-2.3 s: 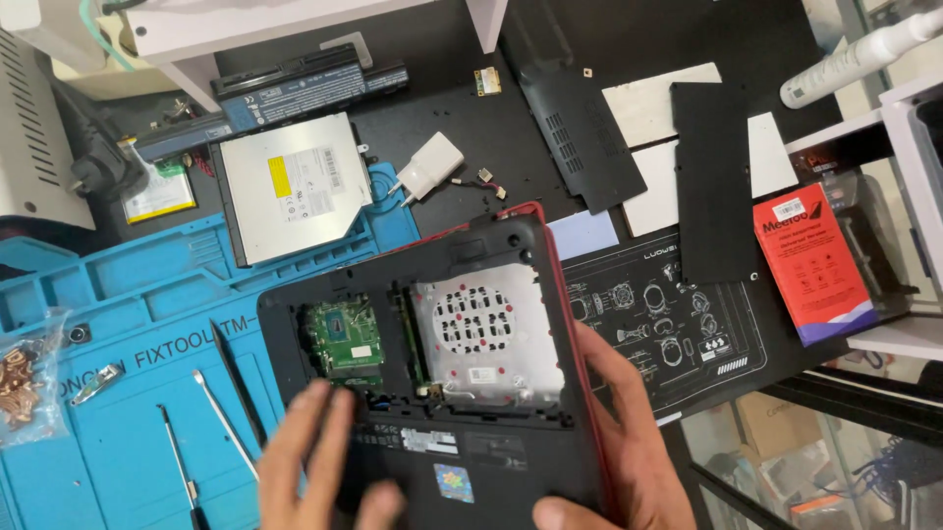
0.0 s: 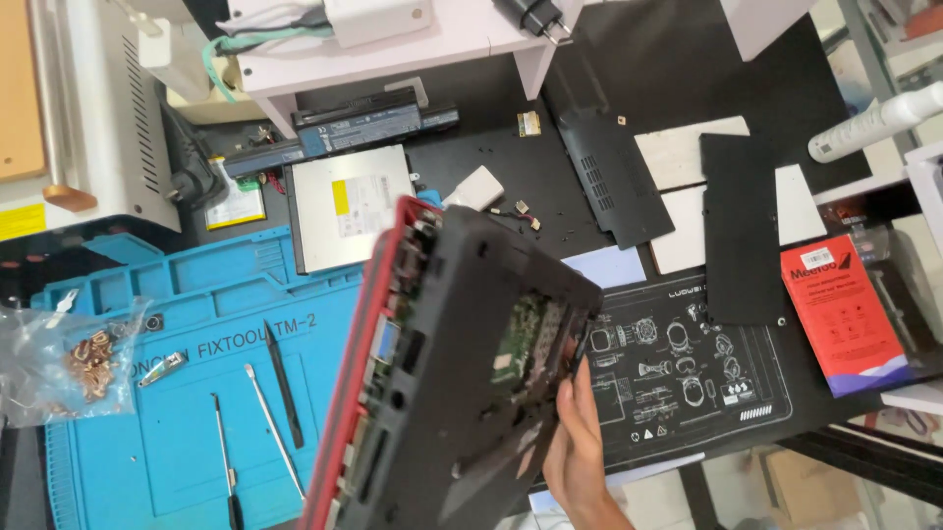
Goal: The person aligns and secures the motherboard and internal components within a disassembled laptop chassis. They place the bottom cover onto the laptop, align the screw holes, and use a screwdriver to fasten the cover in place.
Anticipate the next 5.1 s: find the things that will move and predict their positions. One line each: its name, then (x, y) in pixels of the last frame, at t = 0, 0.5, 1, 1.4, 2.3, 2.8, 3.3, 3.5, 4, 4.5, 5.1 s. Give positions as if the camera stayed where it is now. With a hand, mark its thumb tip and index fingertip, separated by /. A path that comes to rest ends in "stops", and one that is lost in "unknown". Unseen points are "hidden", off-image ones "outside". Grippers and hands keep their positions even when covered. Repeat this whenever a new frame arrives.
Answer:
black and red laptop: (449, 375) (571, 376) (499, 383) (489, 397) (478, 398) (480, 402) (484, 410) (482, 407) (485, 393) (482, 387) (479, 383)
right hand: (570, 386)/(570, 344) (575, 433)/(562, 403) (610, 370)/(631, 320) (587, 373)/(622, 322) (576, 377)/(621, 326) (589, 389)/(635, 336) (600, 437)/(652, 344) (602, 423)/(647, 337) (615, 377)/(637, 319) (606, 368)/(620, 323) (609, 370)/(616, 326)

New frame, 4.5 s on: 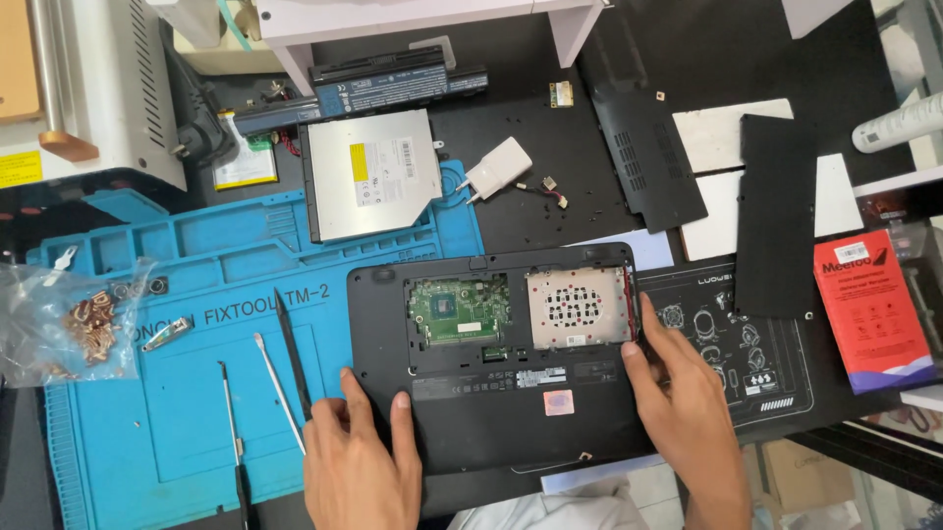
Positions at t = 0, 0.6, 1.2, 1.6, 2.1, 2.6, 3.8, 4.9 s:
left hand: (401, 402)/(344, 374) (405, 399)/(344, 371) (407, 400)/(351, 367) (592, 323)/(571, 253) (613, 305)/(595, 239) (610, 308)/(594, 239) (587, 393)/(577, 328) (470, 395)/(417, 344)
right hand: (629, 349)/(645, 303) (632, 351)/(641, 306) (640, 319)/(647, 305) (637, 314)/(643, 301) (639, 344)/(650, 306) (636, 386)/(654, 318) (598, 378)/(603, 304) (588, 365)/(615, 296)

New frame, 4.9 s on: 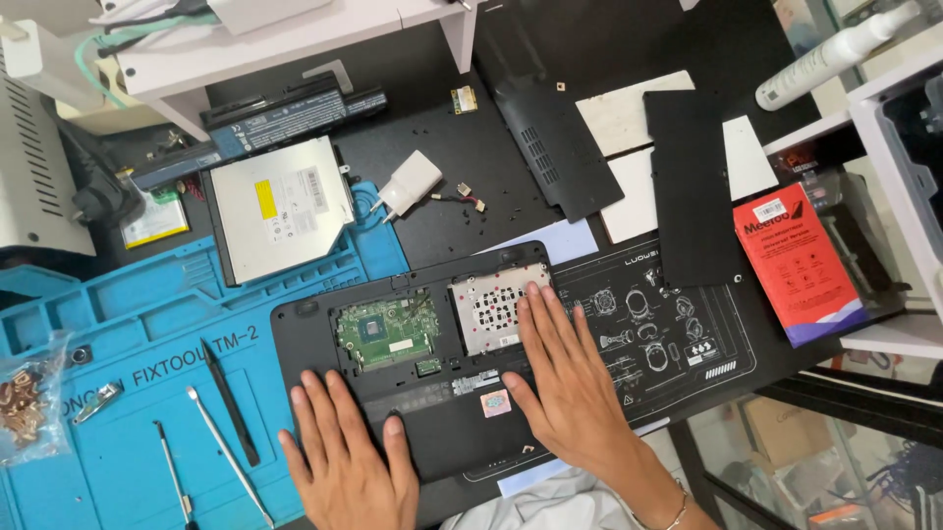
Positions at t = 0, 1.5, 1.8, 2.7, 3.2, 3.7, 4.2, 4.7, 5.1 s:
black-handled screwdriver: (183, 498) (183, 498) (183, 498) (183, 498) (183, 498) (165, 491) (332, 464) (353, 452) outside
left hand: (394, 419)/(330, 376) (370, 362)/(296, 316) (371, 369)/(295, 322) (281, 437)/(254, 397) (217, 478)/(188, 469) (179, 497)/(165, 496) (337, 462)/(335, 450) (358, 451)/(358, 439) (370, 527)/(367, 512)
right hand: (507, 371)/(524, 297) (426, 348)/(422, 273) (420, 311)/(405, 285) (415, 321)/(416, 312) (414, 356)/(392, 315) (412, 370)/(390, 326) (419, 425)/(406, 399) (432, 419)/(423, 406) (447, 433)/(433, 395)

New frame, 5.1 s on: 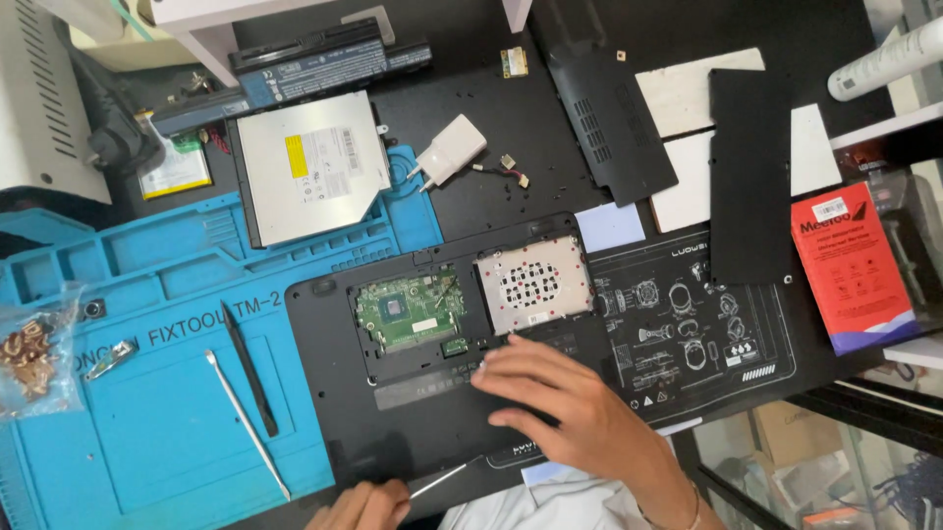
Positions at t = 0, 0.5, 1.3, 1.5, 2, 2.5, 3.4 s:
black-handled screwdriver: (401, 503) (372, 475) (369, 487) (363, 489) (381, 448) (393, 414) (388, 412)
left hand: (393, 497)/(391, 482) (381, 479)/(380, 462) (379, 479)/(382, 454) (375, 477)/(374, 452) (380, 424)/(361, 419) (395, 437)/(389, 401) (395, 427)/(390, 377)
right hand: (490, 417)/(478, 377) (471, 442)/(469, 415) (465, 434)/(464, 423) (468, 425)/(469, 416) (498, 351)/(499, 355) (506, 340)/(506, 346) (498, 342)/(500, 340)

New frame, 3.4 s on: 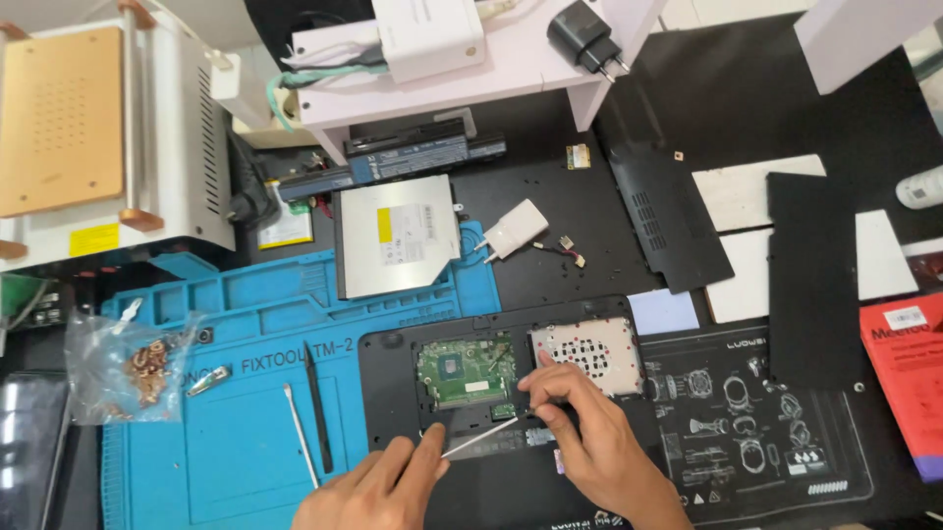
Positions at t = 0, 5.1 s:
long flat black cover panel: (812, 281) (515, 355)
right hand: (540, 403)/(543, 401) (586, 419)/(583, 296)

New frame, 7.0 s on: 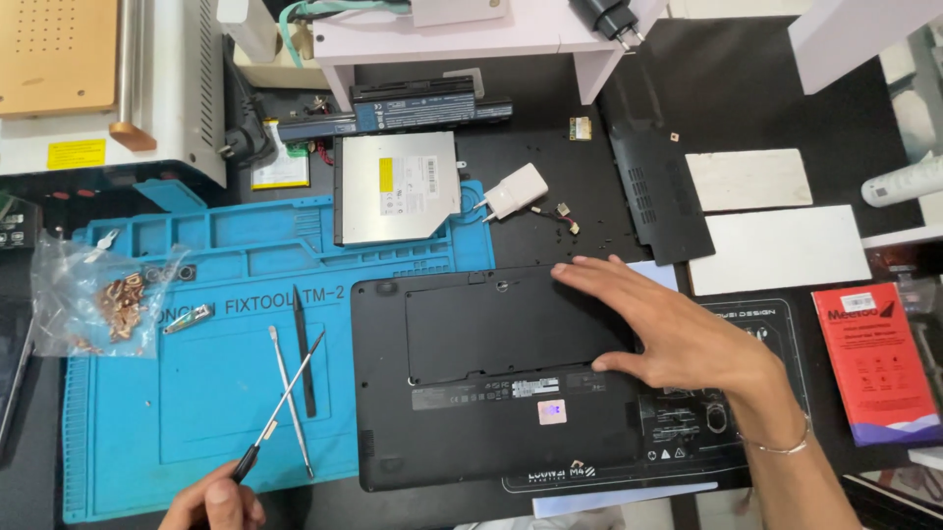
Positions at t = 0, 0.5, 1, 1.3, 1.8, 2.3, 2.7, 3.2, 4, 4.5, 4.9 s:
long flat black cover panel: (519, 327) (512, 336) (518, 331) (519, 328) (526, 325) (532, 323) (531, 319) (537, 318) (528, 324) (536, 325) (537, 326)
black-handled screwdriver: (265, 431) (320, 411) (373, 391) (405, 380) (431, 386) (434, 380) (446, 378) (447, 374) (455, 383) (442, 381) (436, 380)
right hand: (593, 374)/(556, 267) (553, 383)/(548, 299) (580, 369)/(599, 302) (608, 357)/(648, 294) (612, 359)/(639, 309) (613, 355)/(646, 309) (612, 350)/(645, 305) (612, 350)/(645, 305) (608, 355)/(636, 309) (611, 376)/(641, 312) (612, 367)/(638, 306)

